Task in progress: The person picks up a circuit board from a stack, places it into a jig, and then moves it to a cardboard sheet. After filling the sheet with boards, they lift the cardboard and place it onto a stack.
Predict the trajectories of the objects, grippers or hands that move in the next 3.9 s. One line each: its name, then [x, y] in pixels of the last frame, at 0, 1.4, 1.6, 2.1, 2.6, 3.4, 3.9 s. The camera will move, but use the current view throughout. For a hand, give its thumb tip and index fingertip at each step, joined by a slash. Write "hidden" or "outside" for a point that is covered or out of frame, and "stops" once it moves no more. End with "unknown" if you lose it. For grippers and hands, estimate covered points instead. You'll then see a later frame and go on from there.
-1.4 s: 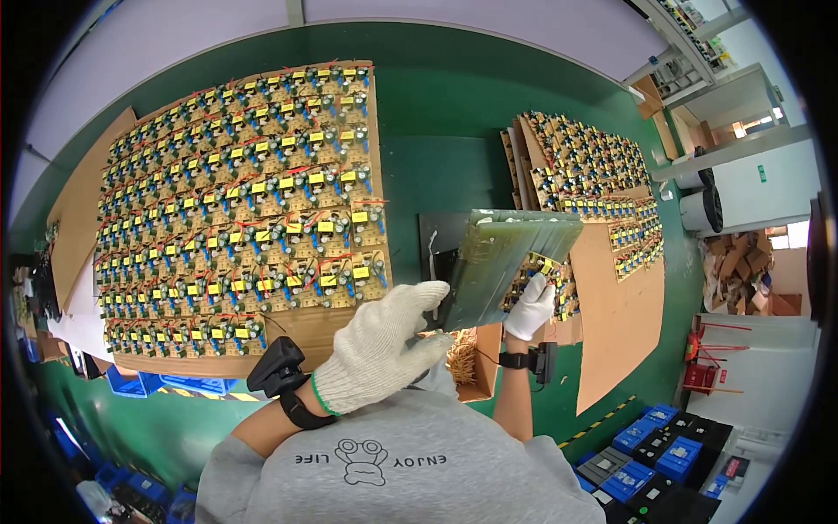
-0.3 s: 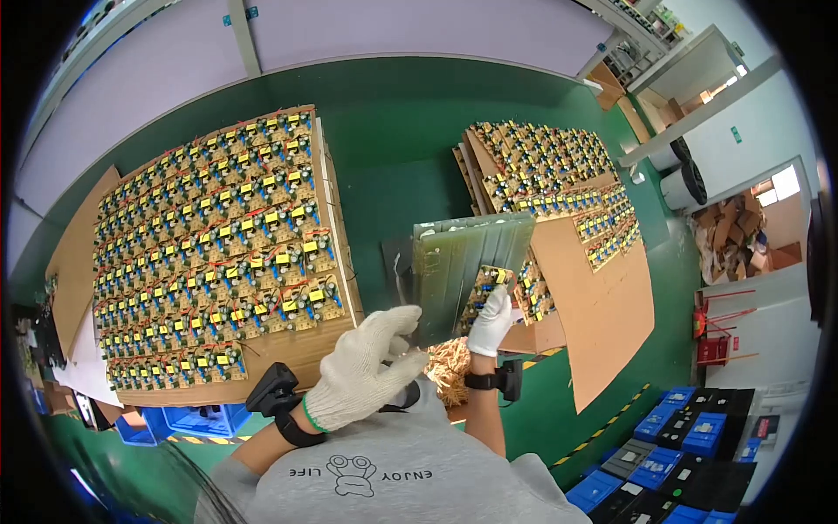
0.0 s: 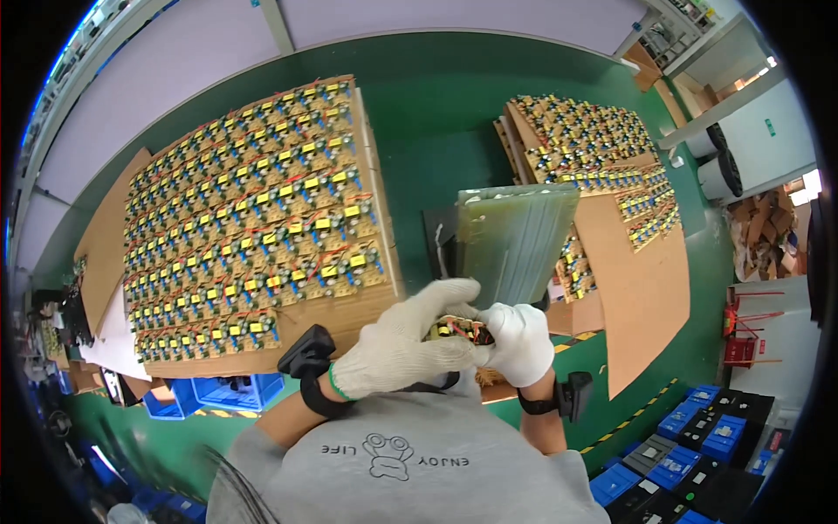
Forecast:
small yellow circuit board: [479, 333] [352, 359] [327, 337] [320, 334] [324, 331] [299, 332] [307, 331]
small yellow circuit board: [465, 330] [335, 373] [317, 411] [298, 423] [309, 410] [310, 401] [314, 394]
small yellow circuit board: [450, 329] [304, 371] [289, 392] [274, 398] [285, 396] [284, 391] [287, 383]
small yellow circuit board: [437, 331] [275, 370] [264, 379] [249, 382] [262, 384] [262, 376] [264, 369]
left hand: [468, 356]/[465, 290] [283, 384]/[303, 347] [287, 415]/[303, 367] [266, 415]/[275, 368] [269, 400]/[285, 347] [272, 392]/[280, 330] [277, 385]/[281, 323]
right hand: [453, 349]/[483, 323] [364, 279]/[365, 320] [337, 300]/[337, 321] [319, 320]/[334, 317] [333, 354]/[330, 307] [313, 354]/[308, 314] [329, 349]/[311, 315]

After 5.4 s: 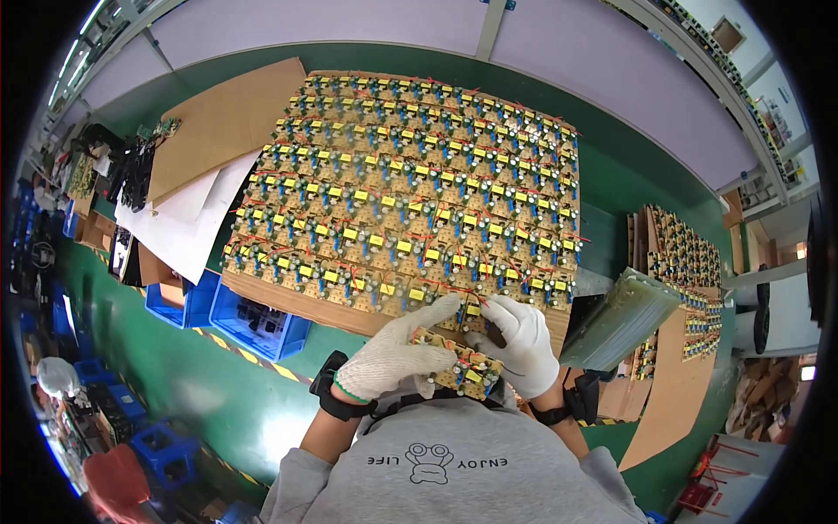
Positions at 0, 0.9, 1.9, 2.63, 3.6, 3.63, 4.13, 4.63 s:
small yellow circuit board: [477, 376] [504, 356] [538, 325] [516, 337] [503, 332] [501, 331] [520, 330] [499, 319]
small yellow circuit board: [446, 360] [476, 353] [453, 389] [455, 381] [466, 377] stops
small yellow circuit board: [423, 339] [447, 347] [430, 388] hidden hidden hidden hidden hidden
left hand: [449, 359]/[455, 307] [474, 359]/[470, 335] [451, 347]/[465, 350] [457, 340]/[463, 314] [480, 343]/[473, 308] [479, 343]/[472, 307] [463, 323]/[468, 308] [468, 329]/[474, 309]
right hand: [472, 341]/[484, 306] [514, 324]/[506, 341] [516, 324]/[556, 303] [497, 352]/[522, 318] [491, 352]/[519, 313] [490, 351]/[517, 314] [496, 347]/[532, 314] [491, 339]/[515, 306]

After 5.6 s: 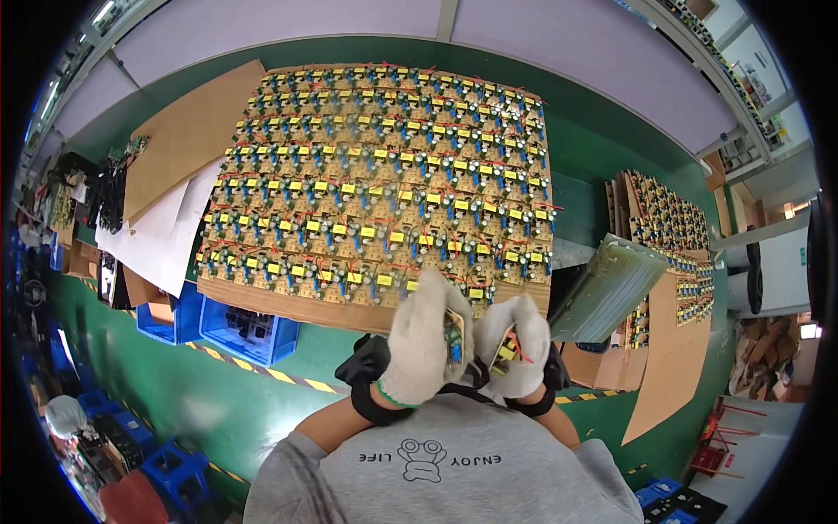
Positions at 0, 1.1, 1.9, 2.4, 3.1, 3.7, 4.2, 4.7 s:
small yellow circuit board: [507, 351] [503, 307] [505, 306] [505, 306] [505, 306] [505, 306] [505, 306] hidden
small yellow circuit board: [453, 341] [455, 360] [507, 350] [527, 311] hidden hidden hidden hidden
left hand: [437, 283]/[463, 315] [465, 320]/[480, 311] [498, 339]/[482, 292] [491, 325]/[511, 285] [478, 329]/[496, 287] [398, 200]/[381, 144] [728, 201]/[709, 180] [666, 248]/[649, 234]
right hand: [500, 310]/[492, 323] [507, 316]/[520, 292] [480, 360]/[500, 312] [510, 334]/[542, 294] [579, 321]/[608, 306] [636, 331]/[644, 320] [652, 320]/[653, 320] [642, 328]/[647, 326]

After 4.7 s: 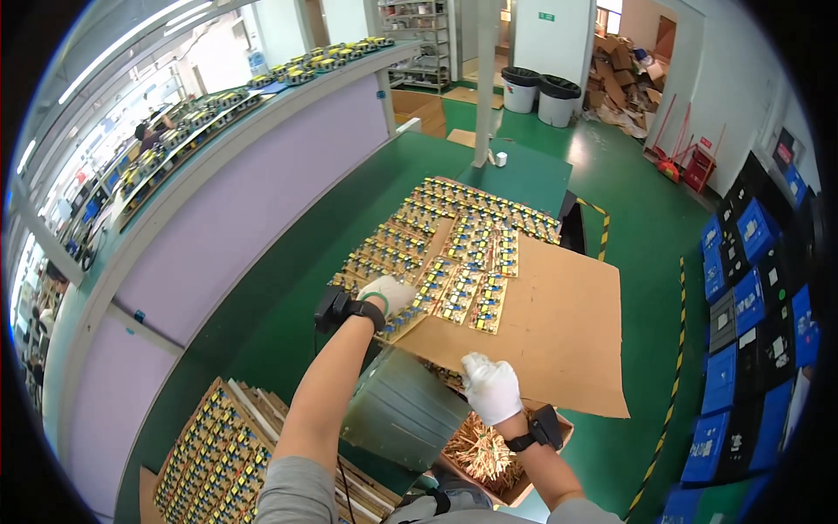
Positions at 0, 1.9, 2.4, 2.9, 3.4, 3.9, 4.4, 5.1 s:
cardboard sheet with circuit board strips: [524, 312] [543, 274] [507, 288] [528, 271] [503, 280] [522, 269] stops
strip of yellow circuit boards: [507, 252] [487, 205] [450, 220] [442, 231] [424, 232] [441, 224] [428, 234] [577, 238]
left hand: [411, 289]/[391, 300] [419, 307]/[389, 297] [507, 368]/[449, 395] [537, 385]/[516, 431] [495, 401]/[452, 425] [527, 389]/[459, 436] [550, 403]/[521, 428] [566, 389]/[542, 399]
right hand: [469, 373]/[469, 367] [655, 209]/[660, 213] [572, 146]/[559, 141] [517, 133]/[508, 136] [524, 174]/[520, 178] [528, 168]/[529, 137] [400, 252]/[407, 216] [544, 234]/[524, 200]

